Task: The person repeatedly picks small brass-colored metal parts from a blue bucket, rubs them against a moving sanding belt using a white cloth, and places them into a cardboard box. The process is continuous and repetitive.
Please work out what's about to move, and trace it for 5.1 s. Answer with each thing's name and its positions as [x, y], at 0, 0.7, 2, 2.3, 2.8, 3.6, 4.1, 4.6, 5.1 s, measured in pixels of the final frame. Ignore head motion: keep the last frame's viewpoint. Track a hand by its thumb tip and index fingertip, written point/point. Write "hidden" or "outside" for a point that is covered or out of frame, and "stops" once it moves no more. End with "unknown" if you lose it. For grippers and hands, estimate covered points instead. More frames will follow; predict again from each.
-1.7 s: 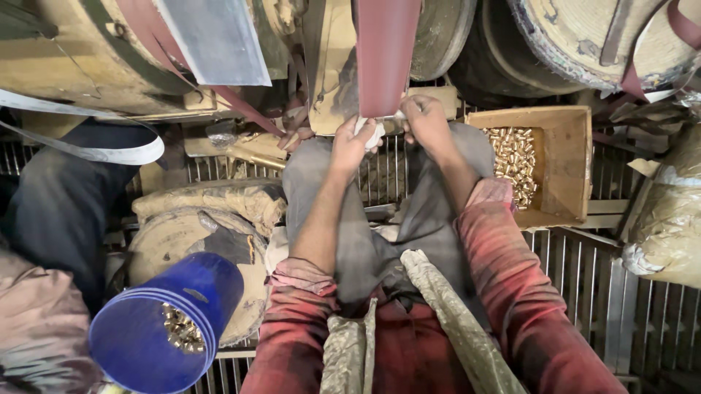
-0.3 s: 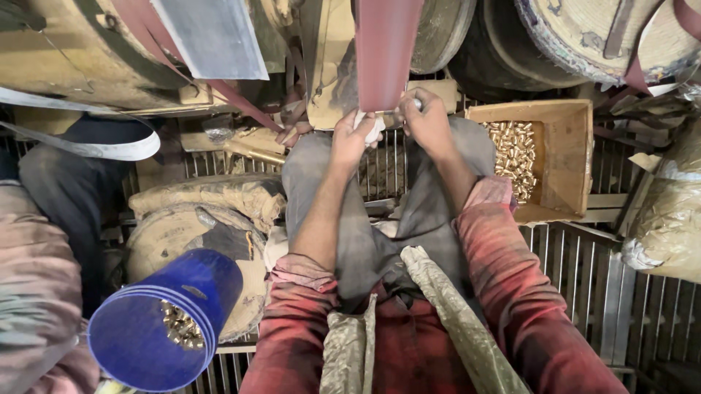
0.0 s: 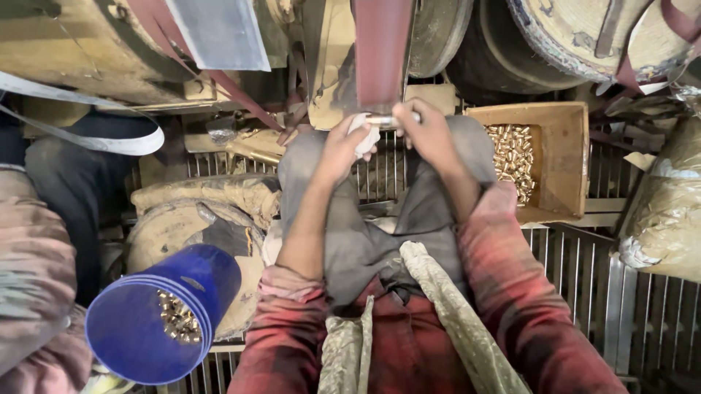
white cloth: [365, 136] [285, 186] [209, 265] [303, 225] [141, 287] [187, 290] [160, 294] [314, 236] [288, 200]
white-handled metal holder rod: [401, 118] hidden [463, 180] [435, 201] [486, 183] [554, 160] [479, 147] [347, 222] [403, 176]
small brass part: [373, 119] [542, 130] hidden [419, 188] hidden hidden hidden hidden hidden
small brass part: hidden hidden hidden hidden hidden hidden [174, 265] [325, 229] [375, 170]
left hand: [367, 124]/[375, 116] [289, 188]/[286, 171] [227, 261]/[215, 240] [316, 229]/[304, 206] [151, 288]/[139, 280] [193, 300]/[183, 292] [184, 280]/[166, 269] [315, 246]/[322, 217] [298, 203]/[276, 181]
right hand: [396, 109]/[398, 119] [531, 142]/[532, 137] [453, 165]/[436, 162] [429, 168]/[418, 175] [547, 156]/[543, 158] [533, 152]/[530, 144] [466, 159]/[472, 139] [346, 231]/[339, 213] [398, 187]/[395, 170]

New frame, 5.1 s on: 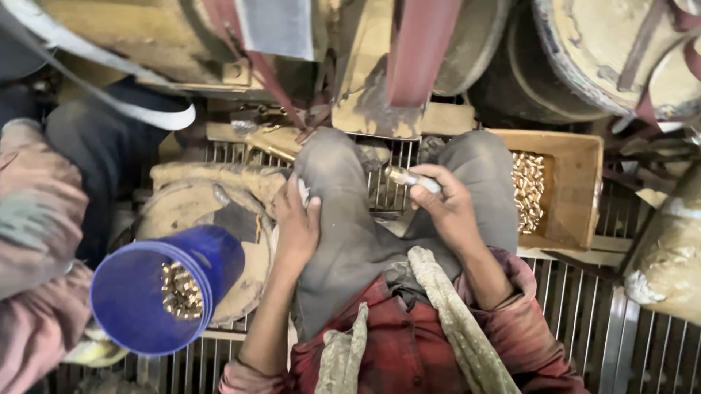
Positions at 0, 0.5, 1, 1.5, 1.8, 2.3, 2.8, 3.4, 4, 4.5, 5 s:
white cloth: [303, 192] [378, 166] [386, 134] stops
white-handled metal holder rod: [419, 182] [421, 163] [424, 121] [427, 117] [424, 119] [424, 122] [429, 118] [424, 126] [425, 120] [418, 121] [426, 124]
small brass part: [393, 173] [393, 160] [398, 123] stops
left hand: [313, 196]/[295, 172] [385, 168]/[387, 152] [392, 125]/[396, 130] [395, 124]/[398, 124] [393, 124]/[396, 124] [389, 127]/[393, 130] [394, 125]/[400, 124] [388, 130]/[395, 126] [393, 122]/[400, 122] [393, 121]/[400, 121] [390, 128]/[398, 128]
right hand: [414, 191]/[412, 176] [413, 172]/[414, 156] [418, 126]/[419, 116] [416, 119]/[416, 115] [416, 124]/[416, 117] [419, 126]/[420, 119] [419, 116]/[419, 115] [420, 132]/[423, 120] [420, 120]/[421, 117] [425, 101]/[418, 121] [421, 129]/[425, 119]

